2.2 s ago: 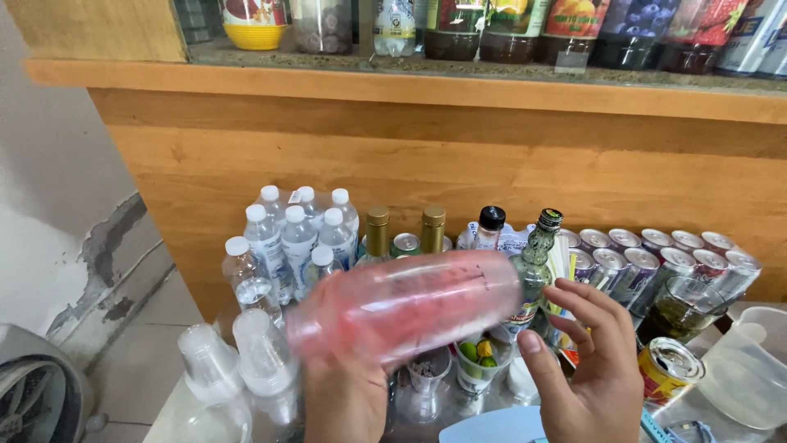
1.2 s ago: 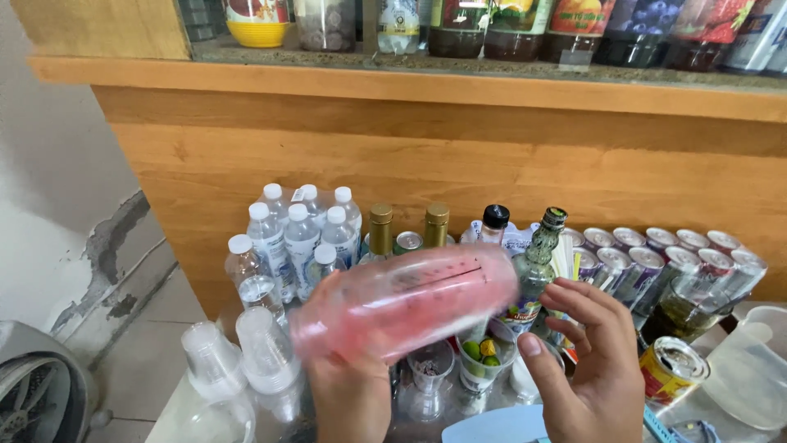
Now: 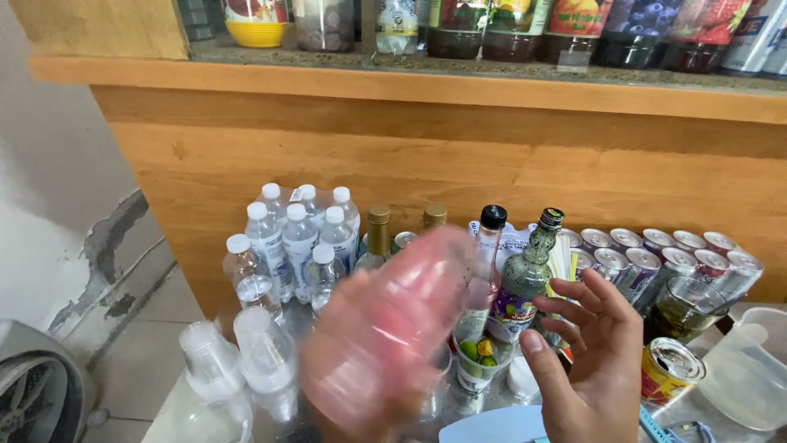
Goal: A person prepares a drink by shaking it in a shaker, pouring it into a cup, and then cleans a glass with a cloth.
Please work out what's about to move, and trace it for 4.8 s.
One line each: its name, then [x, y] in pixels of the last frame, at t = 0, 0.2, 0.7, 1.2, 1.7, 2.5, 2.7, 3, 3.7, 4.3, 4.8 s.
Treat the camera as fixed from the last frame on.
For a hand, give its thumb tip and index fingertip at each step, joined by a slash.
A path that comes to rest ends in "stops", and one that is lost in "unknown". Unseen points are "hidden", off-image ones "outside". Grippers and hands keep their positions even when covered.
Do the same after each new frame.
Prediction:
clear plastic cocktail shaker with pink drink: [387, 326] [382, 314] [391, 317] [380, 327] [377, 317] [518, 332] [567, 324] [599, 316] [573, 315] [548, 316] [553, 327]
left hand: [374, 338]/[361, 280] [437, 364]/[424, 297] [439, 365]/[377, 279] [406, 361]/[334, 284] [365, 329]/[414, 261] [433, 405]/[409, 293] [448, 408]/[378, 294] [437, 373]/[393, 295] [449, 377]/[431, 316] [455, 383]/[437, 325] [463, 392]/[444, 340]
right hand: [532, 335]/[588, 278] [529, 335]/[581, 278] [525, 333]/[558, 284] [520, 335]/[547, 287] [519, 334]/[543, 285] [476, 391]/[565, 292] [500, 334]/[629, 322] [542, 323]/[689, 314] [537, 319]/[632, 305] [498, 331]/[614, 300] [519, 335]/[642, 311]

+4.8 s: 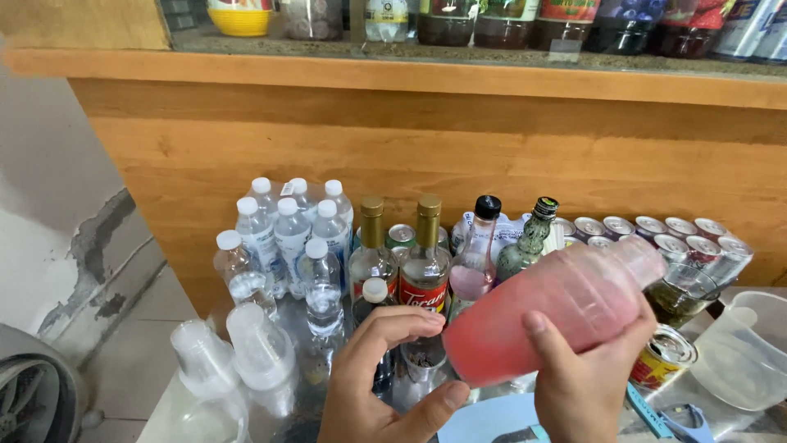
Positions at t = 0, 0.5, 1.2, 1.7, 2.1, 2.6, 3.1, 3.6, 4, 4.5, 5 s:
clear plastic cocktail shaker with pink drink: [551, 311] [550, 297] [503, 304] [464, 313] [484, 315] [547, 288] [529, 286] [541, 291] [503, 290] [408, 319] [497, 362]
left hand: [462, 379]/[442, 327] [462, 380]/[437, 306] [445, 378]/[407, 276] [381, 356]/[355, 266] [425, 365]/[389, 287] [486, 379]/[441, 310] [450, 354]/[427, 289] [443, 350]/[417, 285] [452, 357]/[421, 283] [382, 338]/[378, 279] [378, 437]/[375, 361]
right hand: [516, 321]/[639, 293] [498, 321]/[614, 286] [589, 315]/[558, 260] [577, 341]/[565, 301] [597, 327]/[603, 268] [488, 347]/[536, 272] [486, 334]/[542, 277] [490, 323]/[513, 274] [476, 345]/[502, 287] [426, 416]/[470, 319] outside/[497, 375]

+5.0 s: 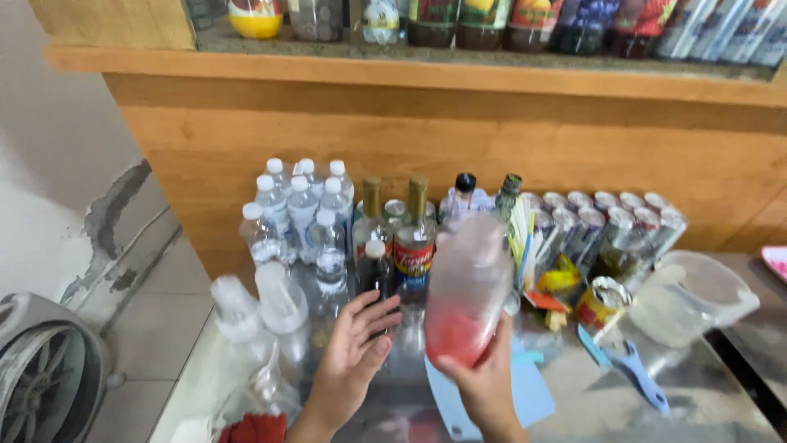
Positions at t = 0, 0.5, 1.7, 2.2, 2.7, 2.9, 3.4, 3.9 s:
clear plastic cocktail shaker with pink drink: [467, 293] [436, 310] [439, 361] [480, 362] [485, 358] [475, 360] [473, 349] [464, 352]
left hand: [384, 334]/[379, 294] outside/[370, 416] [436, 400]/[397, 338] [393, 418]/[365, 359] [393, 414]/[364, 360] [393, 414]/[365, 361] [395, 410]/[377, 367] [399, 412]/[384, 374]
right hand: [447, 351]/[469, 305] [416, 374]/[449, 327] [501, 364]/[466, 341] [499, 369]/[489, 344] [489, 362]/[490, 340] [513, 350]/[471, 328] [489, 349]/[487, 329] [473, 351]/[467, 340]

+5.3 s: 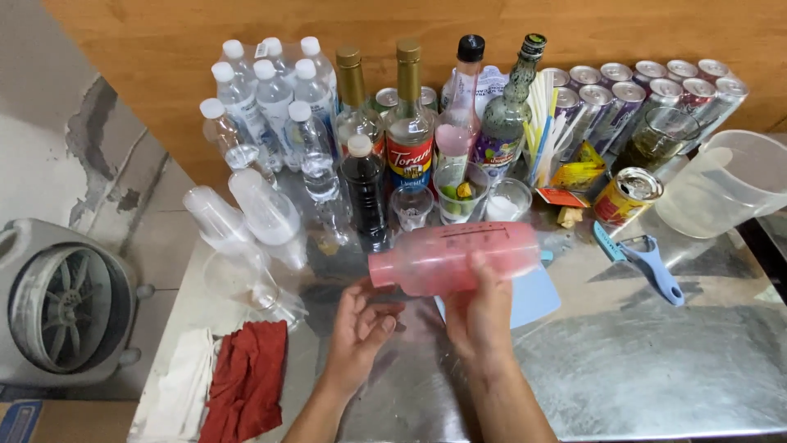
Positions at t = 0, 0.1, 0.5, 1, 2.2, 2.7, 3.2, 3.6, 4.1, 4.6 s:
clear plastic cocktail shaker with pink drink: [457, 258] [474, 256] [383, 300] [450, 274] [390, 265] [362, 246] stops
clear plastic cup: [262, 203] [262, 203] [262, 203] [262, 203] [258, 203] [217, 146] [189, 171] [164, 167] [75, 231] [49, 210]
left hand: [391, 319]/[374, 282] [391, 321]/[378, 278] [357, 293]/[410, 266] [390, 306]/[385, 217] [258, 200]/[259, 167] [210, 156]/[193, 123] [218, 196]/[215, 152] [213, 186]/[182, 151] [102, 243]/[45, 228] [85, 229]/[42, 219]
right hand: [485, 254]/[468, 241] [469, 264]/[495, 246] [404, 339]/[390, 316] [440, 298]/[459, 261] [358, 290]/[403, 230] [331, 269]/[390, 208] [358, 230]/[390, 200] [364, 231]/[383, 211] [388, 238]/[399, 221] [386, 238]/[396, 224]

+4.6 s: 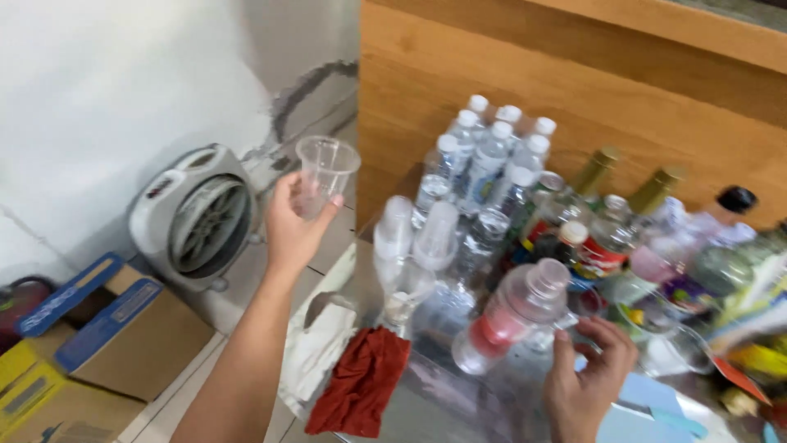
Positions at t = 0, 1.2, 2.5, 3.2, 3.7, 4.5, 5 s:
clear plastic cocktail shaker with pink drink: [510, 316] [510, 316] [517, 308] [523, 312] [521, 309] [510, 343] [506, 321]
clear plastic cup: [323, 176] [592, 379] [606, 370] stops
light blue cutting board: [652, 413] outside outside stops
left hand: [336, 200]/[310, 178] [568, 406]/[562, 360] [554, 340]/[530, 282] [551, 346]/[528, 282] [548, 345]/[528, 284] [522, 371]/[543, 328] [525, 350]/[525, 285]
right hand: [564, 333]/[583, 326] outside [527, 293]/[543, 270] [559, 305]/[544, 264] [502, 328]/[549, 254] [527, 353]/[528, 289] [486, 317]/[530, 274]

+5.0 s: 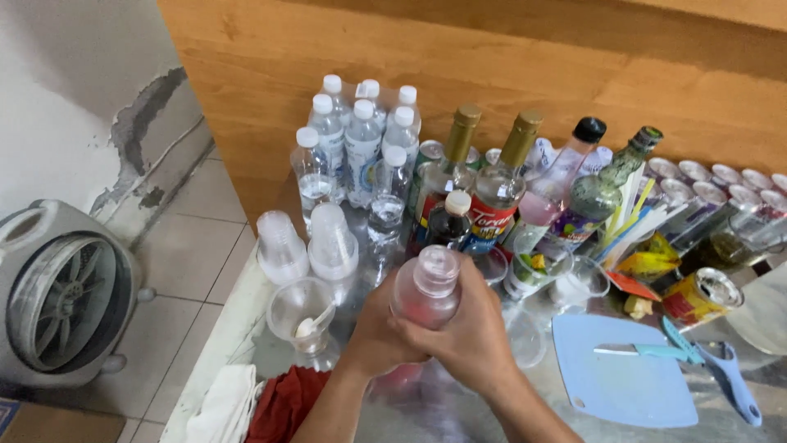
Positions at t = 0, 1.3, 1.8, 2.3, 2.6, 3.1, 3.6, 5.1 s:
clear plastic cocktail shaker with pink drink: [423, 310] [423, 314] [421, 344] [418, 309] [421, 323] [419, 339] [427, 304] [434, 319]
left hand: [443, 342]/[428, 271] [425, 345]/[430, 287] [383, 330]/[389, 287] [383, 330]/[389, 284] [417, 328]/[419, 266] [430, 345]/[427, 267] [443, 314]/[421, 271] [435, 377]/[437, 294]
right hand: [390, 326]/[426, 261] [398, 329]/[426, 263] [423, 367]/[407, 285] [393, 321]/[440, 240] [401, 341]/[428, 258] [415, 365]/[425, 255] [396, 315]/[451, 266] [406, 355]/[440, 281]

